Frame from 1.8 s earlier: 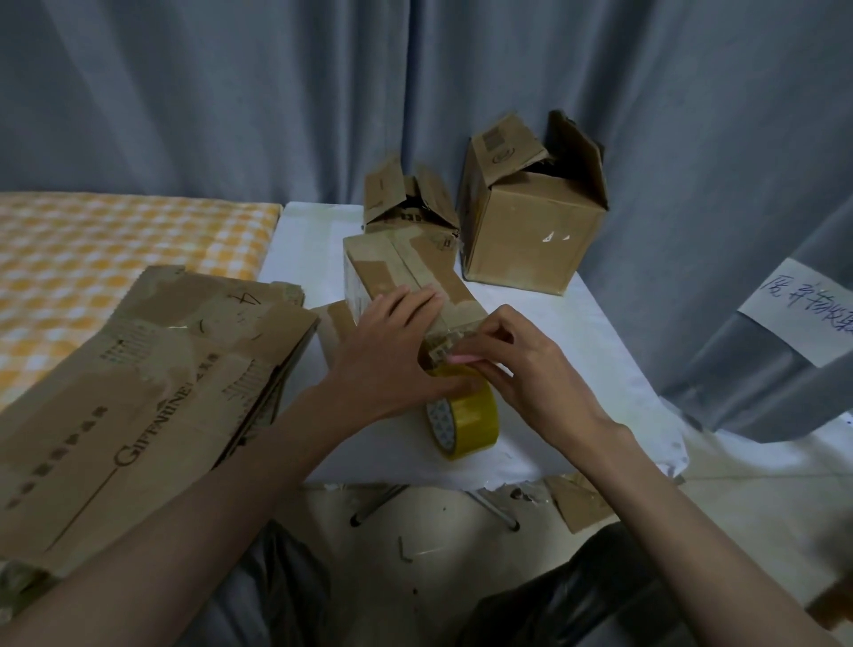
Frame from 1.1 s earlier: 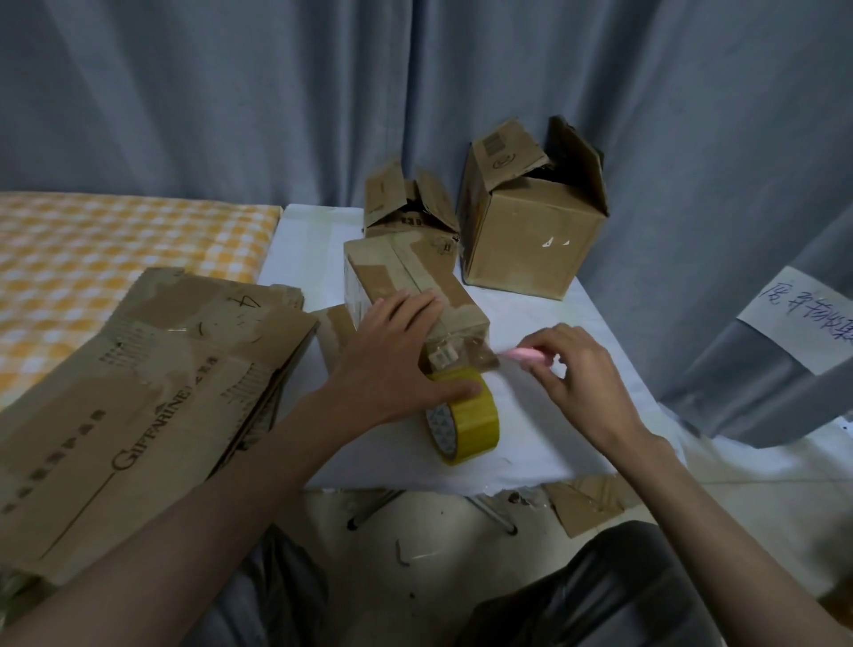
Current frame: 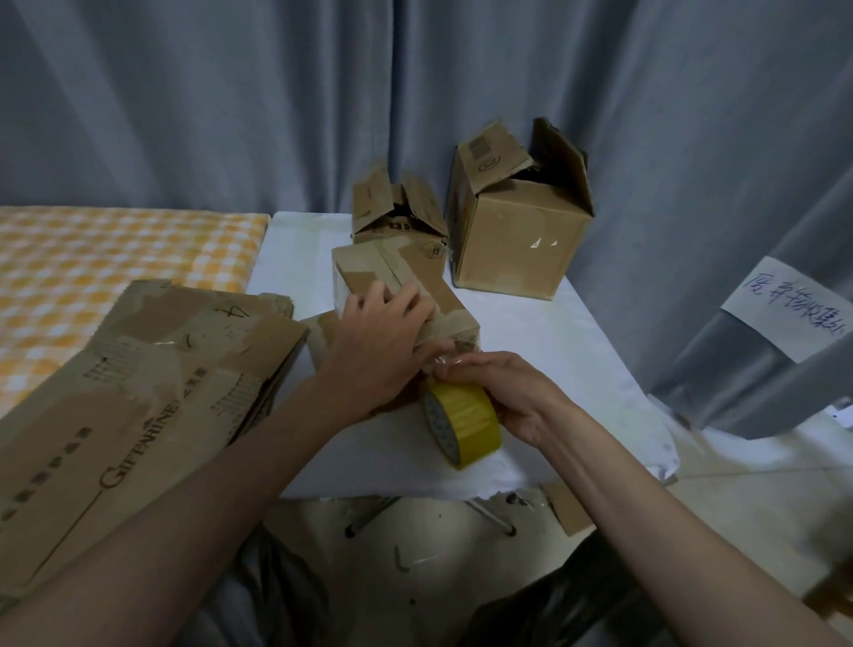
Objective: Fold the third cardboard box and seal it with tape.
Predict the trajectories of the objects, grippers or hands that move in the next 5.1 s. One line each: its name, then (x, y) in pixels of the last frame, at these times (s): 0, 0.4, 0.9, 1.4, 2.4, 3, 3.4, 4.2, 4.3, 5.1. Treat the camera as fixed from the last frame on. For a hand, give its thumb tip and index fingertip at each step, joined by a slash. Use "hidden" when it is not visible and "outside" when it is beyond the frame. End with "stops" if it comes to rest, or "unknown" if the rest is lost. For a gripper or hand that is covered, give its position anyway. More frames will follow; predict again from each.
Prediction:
cardboard box with white shipping label: (397, 302) (396, 302) (400, 303) (406, 306) (407, 297) (407, 297) (407, 297) (410, 329) (412, 335) (412, 374)
yellow tape roll: (460, 420) (508, 423) (504, 415) (516, 414) (555, 401) (554, 386) (596, 382) (609, 399) stops
left hand: (451, 338)/(419, 316) (449, 336)/(421, 312) (451, 336)/(446, 283) (454, 333)/(459, 295) (541, 347)/(529, 351) (524, 326)/(524, 334) (491, 314)/(494, 301) (390, 258)/(372, 235) (393, 263)/(368, 248) (351, 337)/(351, 339)
right hand: (435, 376)/(434, 370) (476, 377)/(474, 376) (502, 367)/(492, 361) (526, 375)/(519, 364) (534, 371)/(548, 352) (544, 374)/(563, 361) (581, 392)/(602, 361) (474, 309)/(494, 328) (490, 312)/(508, 323) (487, 314)/(483, 298)

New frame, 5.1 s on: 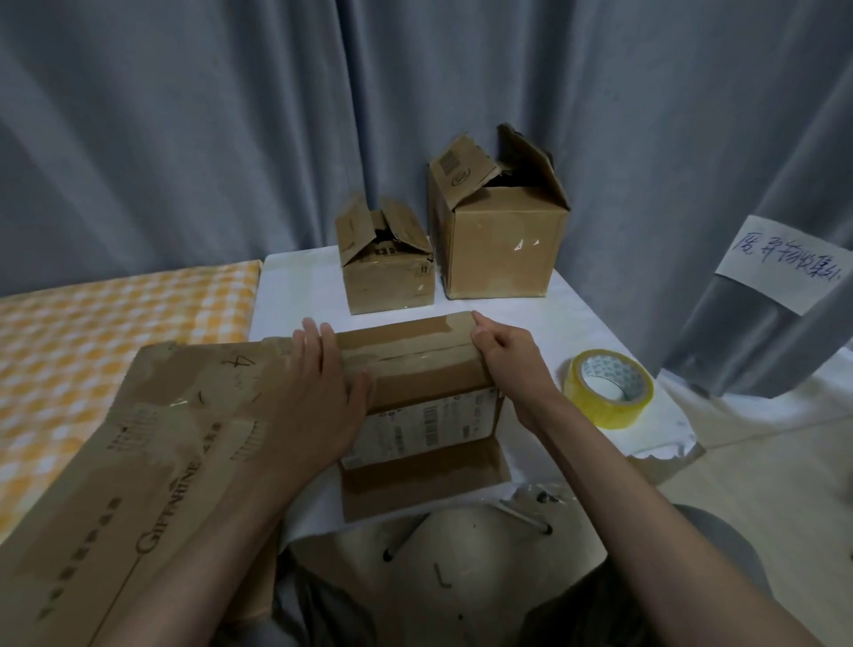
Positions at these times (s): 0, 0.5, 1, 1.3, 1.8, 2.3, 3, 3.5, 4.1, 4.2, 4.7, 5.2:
cardboard box with white shipping label: (414, 396) (410, 400) (416, 398) (421, 393) (431, 396) (431, 396) (431, 396) (431, 396) (431, 396) (435, 393) (440, 392) (410, 370)
yellow tape roll: (609, 388) (609, 388) (611, 388) (616, 374) (609, 393) (616, 413) (574, 415) (560, 430) (545, 433) (543, 435) (537, 436) (511, 394)
left hand: (353, 369)/(354, 370) (469, 384)/(465, 332) (475, 375)/(467, 323) (494, 343)/(491, 301) (561, 351)/(573, 338) (527, 321)/(530, 327) (485, 284)/(495, 280) (469, 267)/(482, 270) (462, 285)/(477, 290) (463, 291)/(478, 297) (491, 333)/(499, 321) (482, 343)/(474, 302)
right hand: (480, 324)/(475, 308) (480, 324)/(488, 315) (614, 415)/(604, 387) (624, 406)/(618, 385) (614, 417)/(607, 408) (604, 375)/(615, 411) (565, 377)/(575, 416) (557, 373)/(551, 400) (544, 373)/(535, 400) (546, 376)/(535, 397) (531, 396)/(521, 405) (506, 357)/(497, 368)

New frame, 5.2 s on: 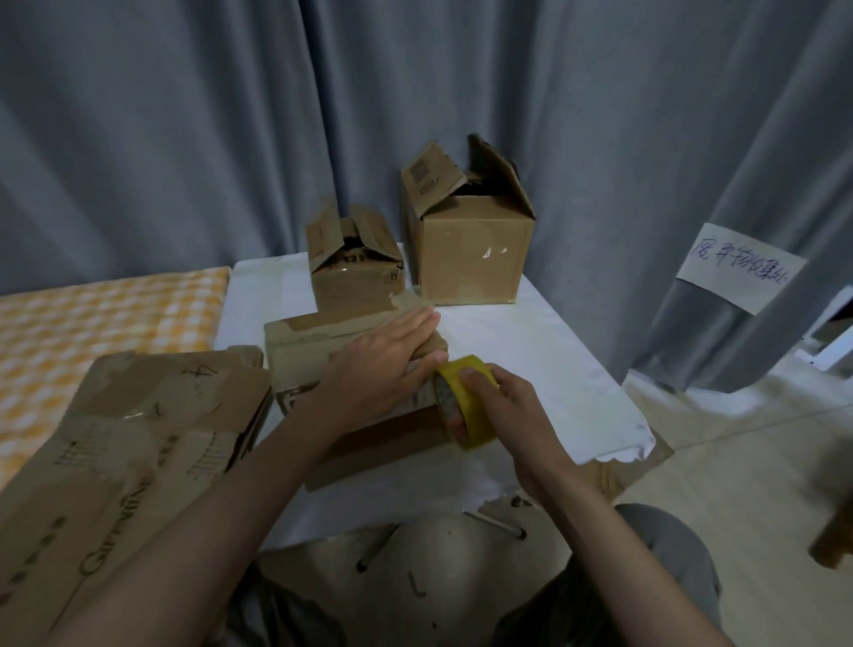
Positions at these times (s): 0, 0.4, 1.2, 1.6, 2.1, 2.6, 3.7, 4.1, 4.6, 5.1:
yellow tape roll: (467, 402) (468, 417) (466, 413) (461, 416) (461, 415) (461, 415) (490, 428) (482, 417) (499, 385) (514, 392)
small pink cutter: hidden hidden (510, 365) (474, 358) (462, 365) (526, 352) hidden hidden hidden hidden
left hand: (444, 351)/(438, 309) (454, 360)/(444, 307) (468, 386)/(448, 308) (463, 389)/(446, 307) (461, 388)/(447, 306) (460, 390)/(447, 307) (459, 356)/(449, 315) (496, 374)/(486, 358) (477, 335)/(481, 344) (485, 339)/(489, 345)
right hand: (468, 365)/(458, 376) (471, 375)/(459, 393) (505, 366)/(511, 364) (472, 361)/(461, 354) (466, 364)/(452, 359) (525, 358)/(517, 353) (485, 379)/(485, 379) (492, 362)/(484, 363) (493, 375)/(506, 327) (504, 374)/(515, 367)

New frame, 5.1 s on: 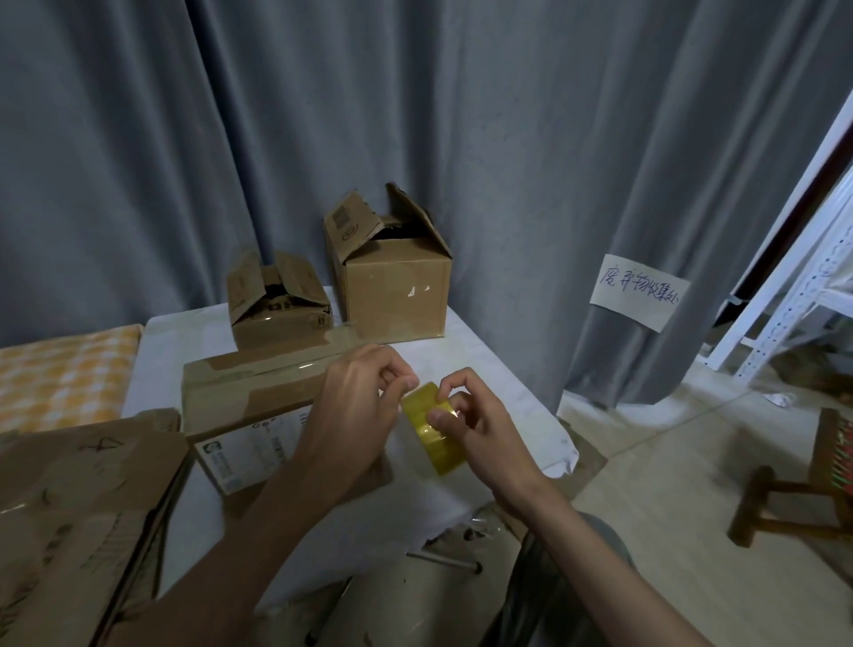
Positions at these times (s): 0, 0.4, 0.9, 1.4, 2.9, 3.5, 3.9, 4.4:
cardboard box with white shipping label: (277, 418) (277, 418) (284, 423) (267, 431) (260, 444) (261, 444) (259, 443) (270, 434)
yellow tape roll: (435, 427) (438, 424) (478, 372) (469, 372) stops
left hand: (407, 377)/(410, 383) (414, 386)/(401, 341) (379, 393)/(362, 350) (359, 430)/(354, 386) (338, 436)/(328, 390) (345, 430)/(326, 395) (348, 405)/(331, 355) (285, 440)/(292, 374)
right hand: (429, 409)/(438, 401) (436, 414)/(445, 401) (463, 392)/(472, 360) (380, 344)/(372, 344) (351, 387)/(342, 377) (347, 392)/(345, 377) (349, 389)/(348, 378) (350, 371)/(343, 361)

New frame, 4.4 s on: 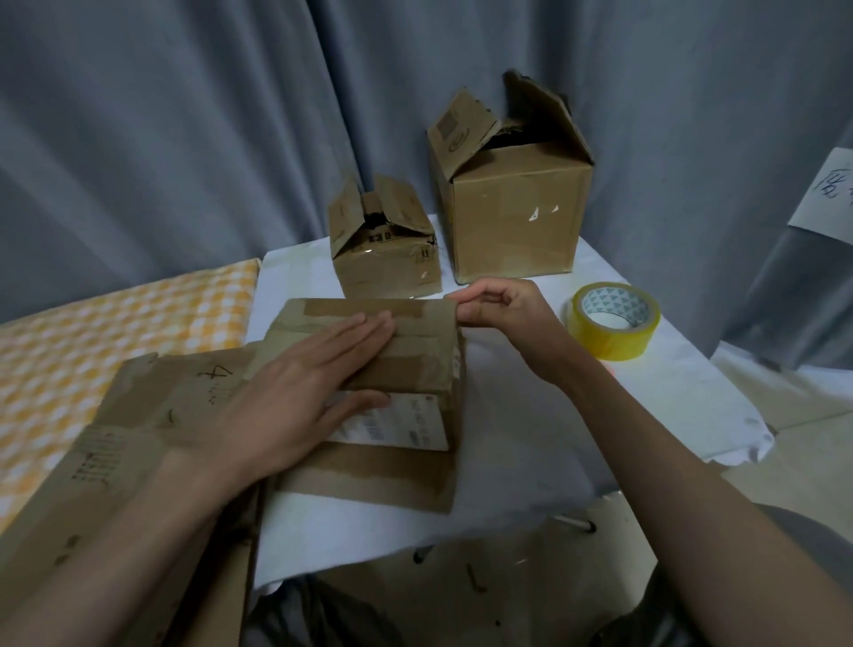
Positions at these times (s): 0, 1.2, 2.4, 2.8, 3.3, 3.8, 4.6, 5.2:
cardboard box with white shipping label: (371, 384) (447, 342) (446, 332) (446, 332) (446, 332) (446, 332) (438, 310) (439, 306)
yellow tape roll: (614, 320) (599, 268) (595, 279) (559, 339) (557, 412) (538, 401) (504, 407) (487, 413)
left hand: (385, 394)/(392, 316) (446, 412)/(427, 315) (529, 216)/(540, 215) (451, 270)/(450, 288) (341, 319)/(336, 337) (348, 320)/(347, 337) (465, 349)/(410, 305) (468, 361)/(397, 291)
right hand: (459, 314)/(451, 301) (608, 289)/(603, 272) (602, 260)/(608, 286) (601, 301)/(564, 310) (517, 341)/(543, 373) (501, 336)/(523, 360) (504, 363)/(492, 368) (480, 378)/(468, 387)

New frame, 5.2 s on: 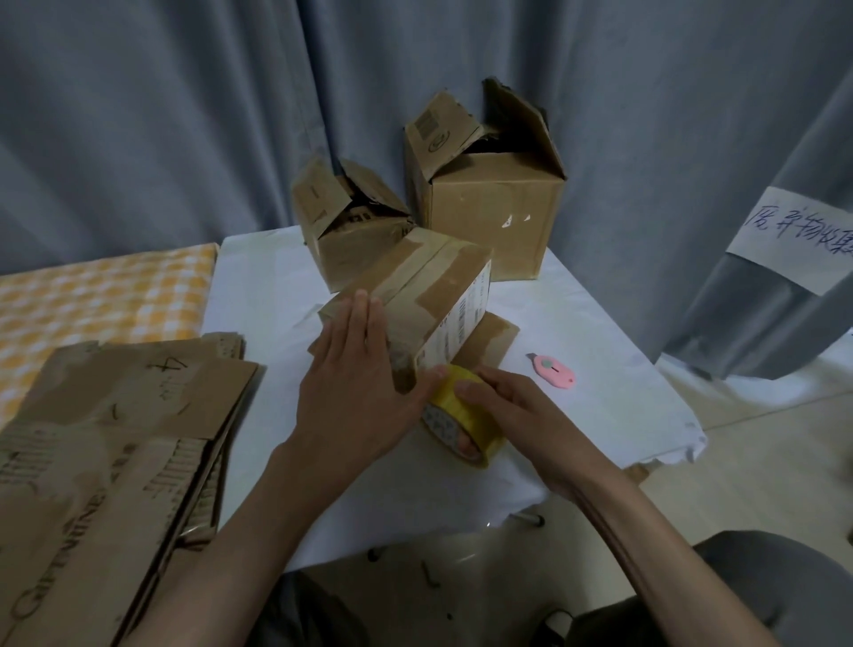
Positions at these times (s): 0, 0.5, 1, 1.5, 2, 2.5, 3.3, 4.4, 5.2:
cardboard box with white shipping label: (416, 307) (416, 310) (414, 305) (413, 304) (412, 303) (413, 303) (416, 302) (437, 307) (437, 307)
yellow tape roll: (461, 415) (467, 413) (467, 408) (467, 409) (467, 409) (467, 409) (462, 409) (489, 358) (527, 322)
small pink cutter: (553, 371) (540, 364) (473, 339) (462, 347) (458, 344) (508, 345) (536, 362) stops
left hand: (444, 363)/(373, 289) (453, 367)/(370, 287) (465, 375)/(369, 286) (466, 377)/(371, 285) (465, 376)/(370, 284) (466, 377)/(368, 284) (436, 332)/(382, 307) (478, 312)/(472, 318) (508, 307)/(480, 258)
right hand: (455, 380)/(444, 388) (535, 353)/(554, 363) (471, 348)/(459, 338) (461, 349)/(447, 347) (464, 343)/(449, 341) (496, 342)/(493, 340) (442, 345)/(436, 354) (486, 344)/(493, 296) (538, 317)/(543, 306)

